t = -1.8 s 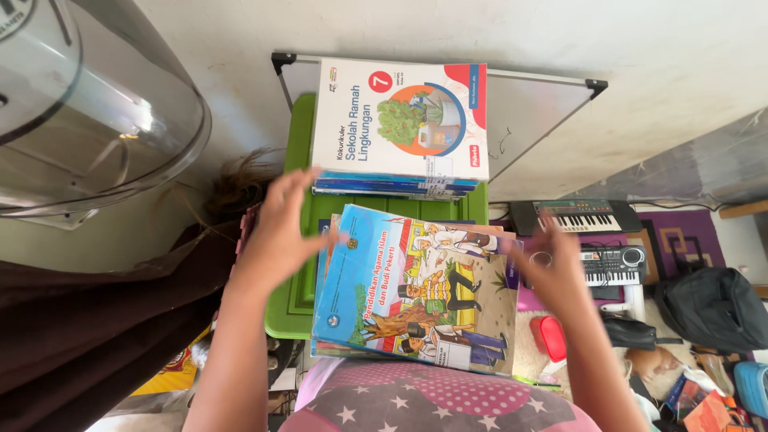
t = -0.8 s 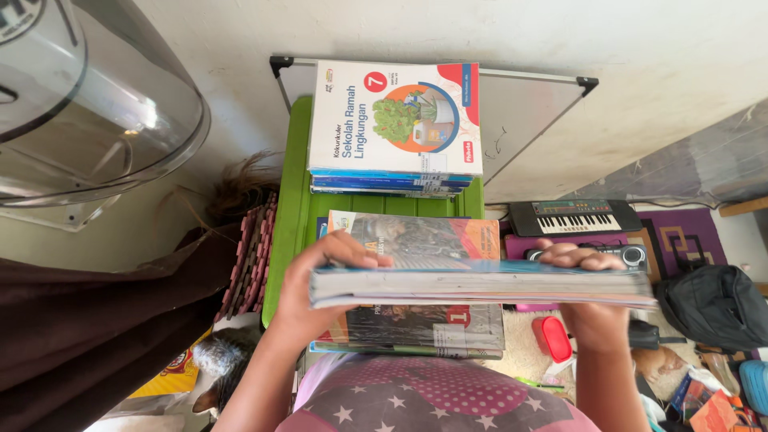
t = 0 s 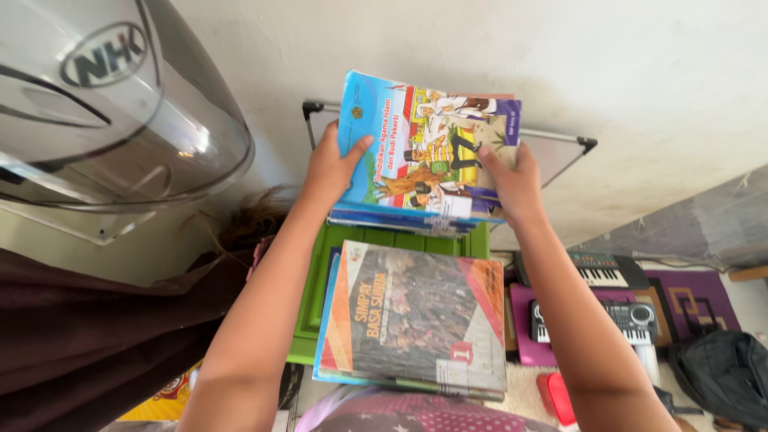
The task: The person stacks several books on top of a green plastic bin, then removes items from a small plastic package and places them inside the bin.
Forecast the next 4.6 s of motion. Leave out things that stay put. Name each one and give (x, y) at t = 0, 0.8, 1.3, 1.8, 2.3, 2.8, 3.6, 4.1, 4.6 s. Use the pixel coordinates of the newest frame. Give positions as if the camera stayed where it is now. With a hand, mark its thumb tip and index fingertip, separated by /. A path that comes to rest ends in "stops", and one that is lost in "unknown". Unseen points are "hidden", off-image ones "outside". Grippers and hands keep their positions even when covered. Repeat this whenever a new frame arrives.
blue illustrated Pendidikan Agama Islam textbook: (427, 149) (423, 165) (411, 206) stops
orange and black Simpay Basa Sunda textbook: (415, 316) (415, 316) (415, 316) (443, 319) (474, 314) (443, 282) (421, 155) stops
left hand: (367, 138)/(347, 123) (379, 227)/(360, 156) (373, 233)/(343, 164) (380, 325)/(332, 247) (391, 293)/(379, 260) (360, 282)/(352, 260) (373, 154)/(333, 120) (376, 208)/(351, 143) (376, 206)/(346, 139)
right hand: (483, 148)/(490, 145) (460, 229)/(477, 182) (477, 233)/(516, 190) (509, 327)/(517, 318) (559, 332)/(582, 324) (506, 296)/(512, 280) (477, 166)/(513, 146) (469, 175)/(508, 151) (460, 215)/(478, 168)

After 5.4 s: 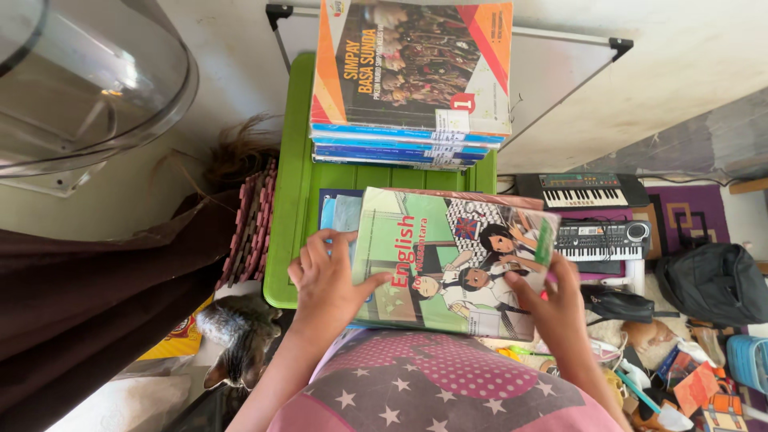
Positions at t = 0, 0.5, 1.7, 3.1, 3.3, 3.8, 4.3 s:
green English for Nusantara textbook: (451, 264) (470, 268) (442, 102) (423, 51) (420, 52) (414, 48) (414, 48)
pale teal Pendidikan Pancasila textbook: (344, 214) (344, 214) (344, 214) (344, 214) (344, 214) (414, 260) (471, 260)
left hand: (388, 280)/(351, 234) (361, 257)/(329, 228) (348, 127)/(322, 95) (365, 135)/(325, 52) (365, 132)/(324, 51) (359, 241)/(305, 189) (414, 253)/(342, 182)
right hand: (507, 281)/(521, 263) (546, 275)/(610, 251) (536, 132)/(539, 120) (459, 133)/(514, 48) (461, 133)/(521, 54) (480, 250)/(504, 232) (540, 269)/(558, 254)

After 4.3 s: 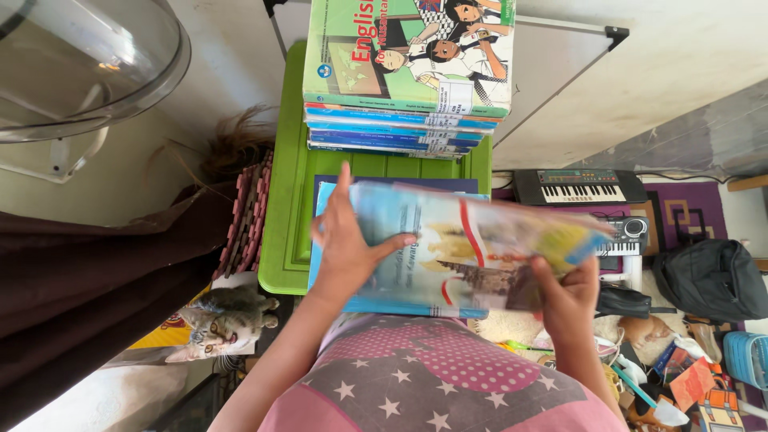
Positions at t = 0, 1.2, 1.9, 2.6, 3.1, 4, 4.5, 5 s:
pale teal Pendidikan Pancasila textbook: (468, 250) (444, 138) (422, 6) (431, 14) (425, 17) (408, 87) stops
light blue Matematika textbook: (342, 288) (342, 288) (342, 288) (342, 288) (342, 288) (435, 237) (455, 236) (443, 229)
left hand: (412, 243)/(341, 171) (351, 133)/(324, 100) outside (316, 148)/(272, 88) (341, 91)/(316, 46) (375, 233)/(340, 198) (369, 240)/(342, 210) (363, 250)/(335, 206)
right hand: (537, 260)/(555, 245) (513, 165)/(536, 131) (492, 21)/outside (520, 197)/(551, 163) (506, 93)/(517, 69) (489, 245)/(513, 232) (543, 264)/(562, 241) (505, 253)/(517, 226)

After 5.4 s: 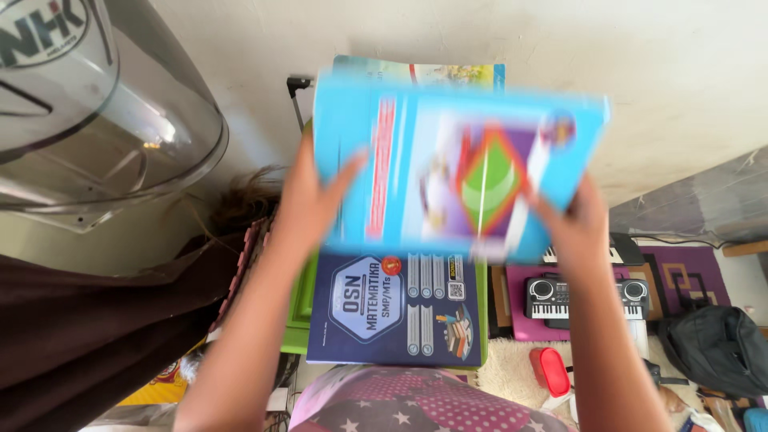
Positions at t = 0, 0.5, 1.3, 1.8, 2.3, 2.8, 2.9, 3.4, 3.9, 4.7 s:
light blue Matematika textbook: (454, 168) (432, 89) (418, 130) stops
navy OSN Matematika book: (396, 302) (396, 302) (396, 302) (392, 292) (401, 311) (423, 322) (424, 312) (422, 307) (444, 51) (435, 82)
left hand: (359, 164)/(334, 129) (374, 69)/(339, 74) (331, 237)/(286, 207) (344, 293)/(301, 260) (339, 302)/(321, 281) (348, 338)/(327, 304) (354, 327)/(334, 298) (330, 293)/(327, 270) (371, 30)/(358, 49) (368, 115)/(321, 59)
right hand: (530, 199)/(544, 171) (495, 100)/(501, 101) (497, 247)/(500, 252) (460, 293)/(461, 276) (470, 329)/(483, 296) (495, 338)/(524, 308) (490, 330)/(508, 303) (492, 319)/(497, 294) (521, 57)/(520, 59) (538, 99)/(548, 76)

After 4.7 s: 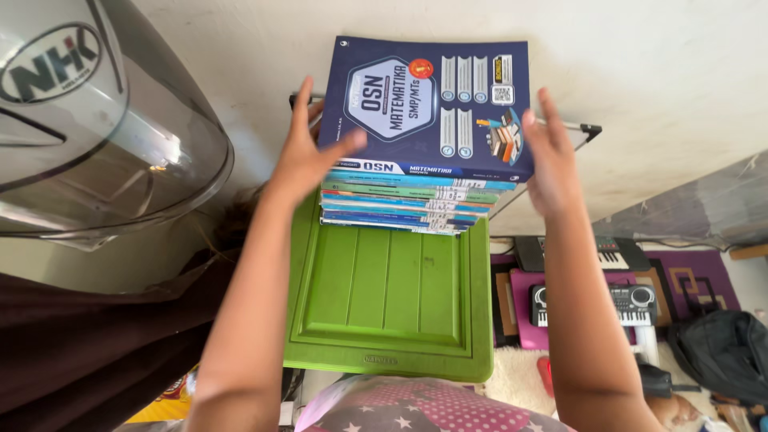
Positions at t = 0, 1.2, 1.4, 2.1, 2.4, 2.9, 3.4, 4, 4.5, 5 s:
bundle of notebooks with yellow motorcycle cover: (162, 404) (162, 404) (162, 404) (162, 404) (162, 404) (162, 404) (162, 404) (162, 404) (162, 404) (152, 421)
left hand: (364, 139)/(316, 86) (355, 165)/(321, 114) (279, 150)/(315, 129) (318, 157)/(344, 156) (359, 217)/(334, 177) (356, 214)/(343, 200) (355, 213)/(339, 198) (293, 314)/(286, 288) outside outside
right hand: (529, 119)/(538, 94) (566, 121)/(509, 95) (537, 145)/(487, 136) (511, 160)/(479, 159) (494, 203)/(497, 188) (461, 222)/(467, 213) (459, 223)/(466, 213) (379, 290)/(372, 295) (249, 353)/(243, 334) (298, 297)/(285, 279)

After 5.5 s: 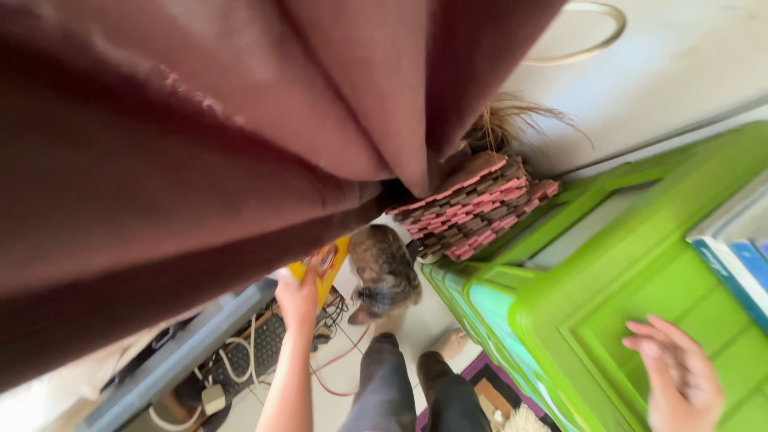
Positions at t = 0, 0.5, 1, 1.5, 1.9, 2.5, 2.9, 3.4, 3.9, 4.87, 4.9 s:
bundle of notebooks with yellow motorcycle cover: (319, 264) (348, 428) outside outside outside outside outside outside outside outside outside
left hand: (313, 264)/(299, 261) outside unknown
right hand: (650, 347)/(653, 326) outside unknown

